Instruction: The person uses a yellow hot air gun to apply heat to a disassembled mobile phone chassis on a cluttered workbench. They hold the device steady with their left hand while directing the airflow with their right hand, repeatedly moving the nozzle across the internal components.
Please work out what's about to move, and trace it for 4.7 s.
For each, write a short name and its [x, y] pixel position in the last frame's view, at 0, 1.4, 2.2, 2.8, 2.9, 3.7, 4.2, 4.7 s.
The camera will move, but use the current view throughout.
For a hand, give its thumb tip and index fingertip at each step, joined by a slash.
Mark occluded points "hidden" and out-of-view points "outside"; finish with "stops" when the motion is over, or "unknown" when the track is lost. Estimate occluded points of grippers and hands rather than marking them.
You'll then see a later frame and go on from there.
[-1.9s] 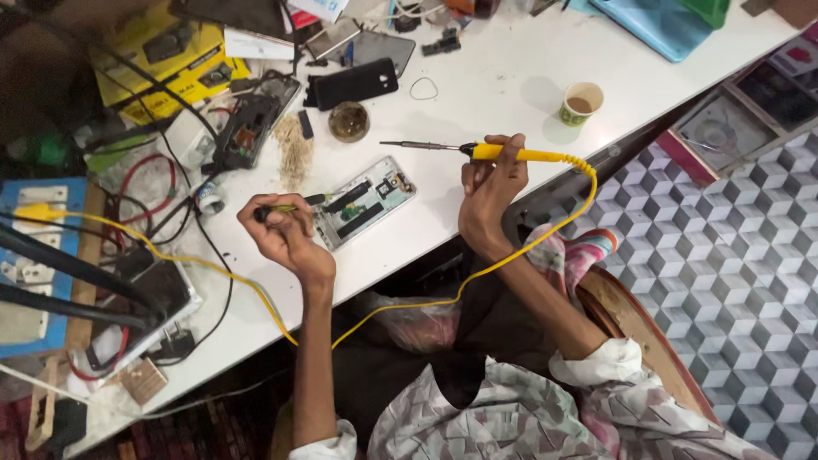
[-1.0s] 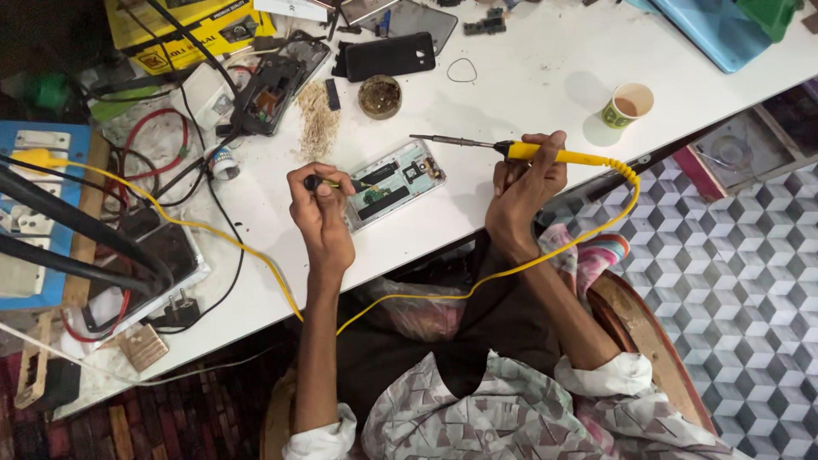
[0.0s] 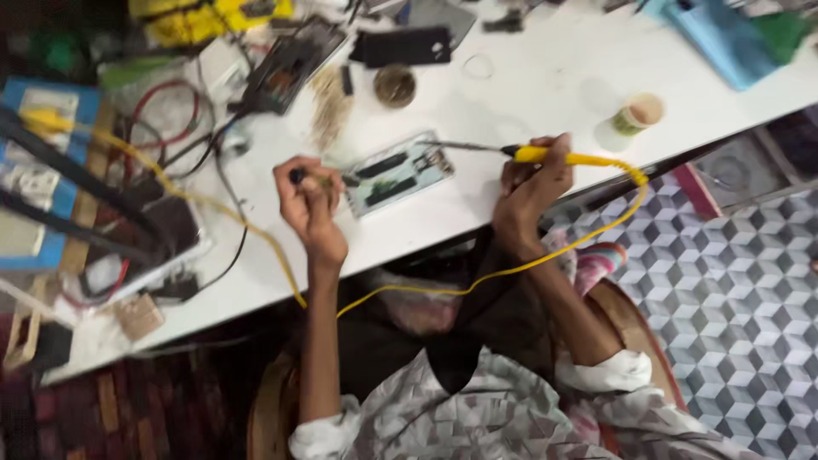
yellow soldering iron: [529, 153] [493, 159] [474, 162] [478, 152] [485, 155] [474, 145] [470, 157] [473, 149]
small black and yellow-green screwdriver: [320, 180] [325, 179] [330, 173] [326, 180] [323, 177] [319, 169] [327, 171] [338, 168]
left hand: [308, 185]/[309, 173] [315, 177]/[329, 161] [324, 172]/[327, 136] [331, 171]/[317, 130] [336, 171]/[319, 134] [313, 167]/[300, 132] [317, 167]/[313, 134] [330, 164]/[331, 133]
right hand: [564, 144]/[533, 154] [520, 132]/[498, 153] [493, 137]/[478, 161] [503, 130]/[492, 144] [494, 128]/[492, 147] [487, 116]/[477, 142] [484, 125]/[473, 151] [488, 121]/[476, 145]

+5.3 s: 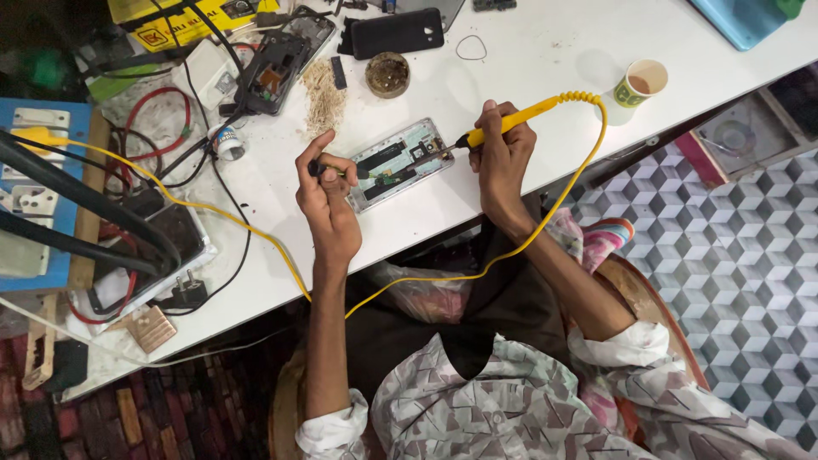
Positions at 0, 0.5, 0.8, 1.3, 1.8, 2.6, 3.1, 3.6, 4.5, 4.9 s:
yellow soldering iron: [479, 135] [463, 137] [451, 130] [413, 120] [421, 133] [457, 70] [459, 69] [495, 135] [482, 150] [477, 145]
right hand: [492, 103]/[482, 131] [472, 103]/[467, 129] [434, 108]/[440, 134] [388, 126]/[405, 130] [399, 136]/[411, 145] [464, 69]/[462, 62] [467, 69]/[464, 64] [517, 109]/[500, 130] [497, 127]/[486, 143] [458, 131]/[461, 148]

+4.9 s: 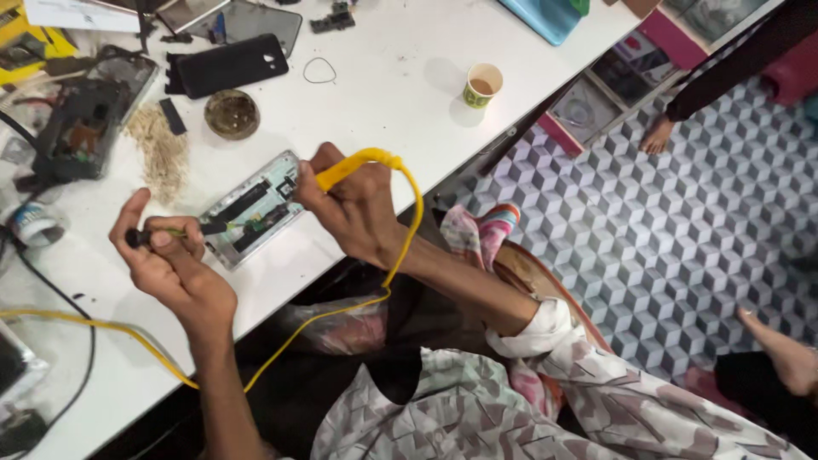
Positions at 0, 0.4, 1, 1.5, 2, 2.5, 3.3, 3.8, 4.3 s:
yellow soldering iron: [327, 179] [284, 171] [256, 178] [342, 106] [290, 101] [356, 141] [349, 166] [353, 164] [350, 172]
small black and yellow-green screwdriver: [173, 234] [184, 237] [186, 236] [195, 245] [189, 250] [178, 245] [180, 247] [180, 239] [179, 259]
left hand: [157, 228]/[148, 201] [183, 218]/[161, 193] [181, 245]/[164, 204] [182, 243]/[163, 204] [177, 245]/[161, 206] [164, 241]/[153, 200] [161, 245]/[150, 200] [165, 246]/[158, 201] [173, 250]/[164, 208]
right hand: [301, 169]/[311, 185] [266, 173]/[257, 160] [223, 191]/[240, 190] [348, 90]/[344, 103] [293, 97]/[296, 96] [368, 105]/[358, 132] [359, 133]/[353, 158] stops

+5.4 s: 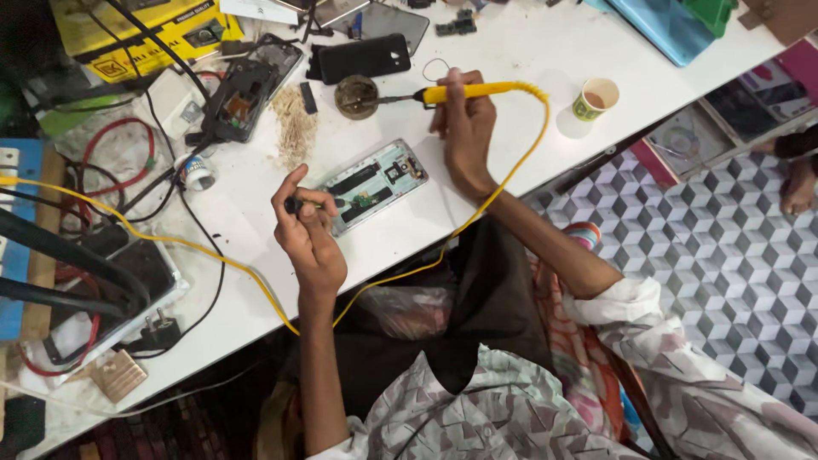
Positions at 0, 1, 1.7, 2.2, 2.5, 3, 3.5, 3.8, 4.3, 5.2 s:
yellow soldering iron: [437, 95] [451, 149] [443, 156] [446, 148] [447, 147] [444, 150] [421, 166] [422, 156] [402, 158] [403, 150]
left hand: [309, 202]/[305, 171] [299, 198]/[293, 165] [299, 205]/[295, 171] [298, 203]/[295, 169] [297, 200]/[294, 169] [298, 201]/[294, 170] [301, 211]/[299, 178] [311, 205]/[310, 171] [315, 202]/[313, 171] [315, 209]/[315, 189]
right hand: [456, 80]/[441, 96] [468, 117]/[451, 141] [454, 123]/[442, 149] [460, 114]/[446, 140] [463, 115]/[448, 141] [459, 118]/[445, 145] [433, 156]/[432, 136] [403, 140]/[413, 165] [376, 160]/[390, 168] [381, 172]/[392, 171]

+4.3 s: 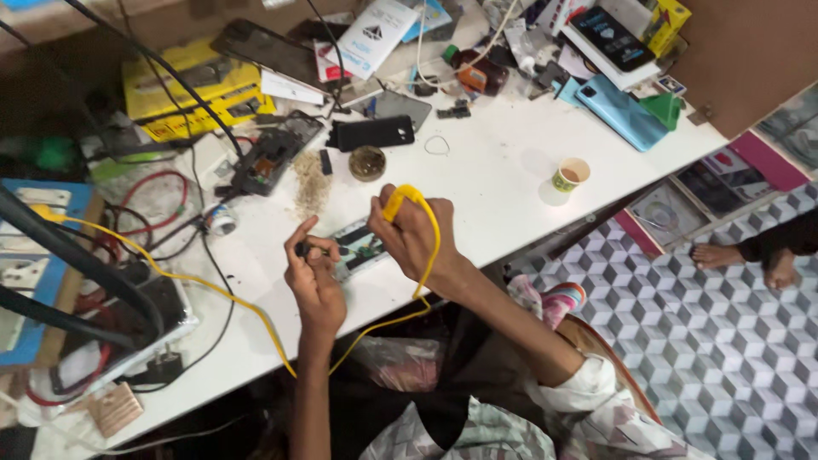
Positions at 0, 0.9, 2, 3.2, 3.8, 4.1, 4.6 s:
yellow soldering iron: [391, 208] [392, 202] [405, 211] [412, 197] [393, 197] [385, 201] [428, 173]
small black and yellow-green screwdriver: [318, 253] [315, 249] [306, 251] [253, 256] [302, 238] [303, 244] [309, 251]
left hand: [313, 246]/[314, 219] [313, 253]/[315, 236] [301, 256]/[296, 233] [248, 257]/[252, 243] [296, 236]/[310, 235] [299, 241]/[311, 241] [300, 244]/[313, 245]
right hand: [369, 209]/[380, 217] [373, 220]/[382, 220] [389, 236]/[383, 218] [399, 193]/[400, 200] [383, 182]/[396, 208] [370, 185]/[386, 210] [437, 156]/[430, 164]

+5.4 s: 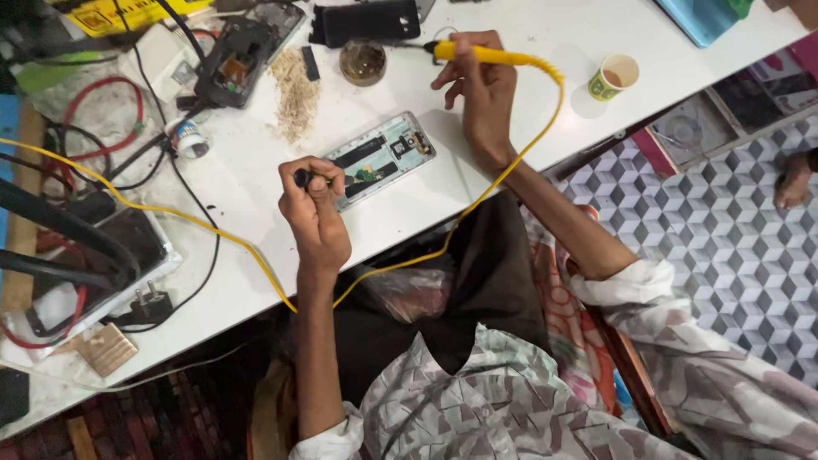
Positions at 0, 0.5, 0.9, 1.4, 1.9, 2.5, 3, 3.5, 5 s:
yellow soldering iron: [447, 50] [471, 124] [465, 128] [462, 127] [456, 126] [449, 131] [450, 127] [441, 131] [365, 111]
small black and yellow-green screwdriver: [322, 180] [299, 178] [300, 179] [298, 181] [303, 181] stops
left hand: [317, 174]/[327, 168] [290, 172]/[299, 163] [288, 180]/[300, 167] [289, 175]/[304, 168] [294, 175]/[311, 168] stops
right hand: [463, 47]/[450, 49] [492, 90]/[475, 117] [487, 98]/[465, 124] [485, 96]/[467, 118] [478, 94]/[457, 120] [465, 97]/[448, 123] [468, 96]/[450, 120] [458, 99]/[442, 125] [338, 107]/[359, 119]

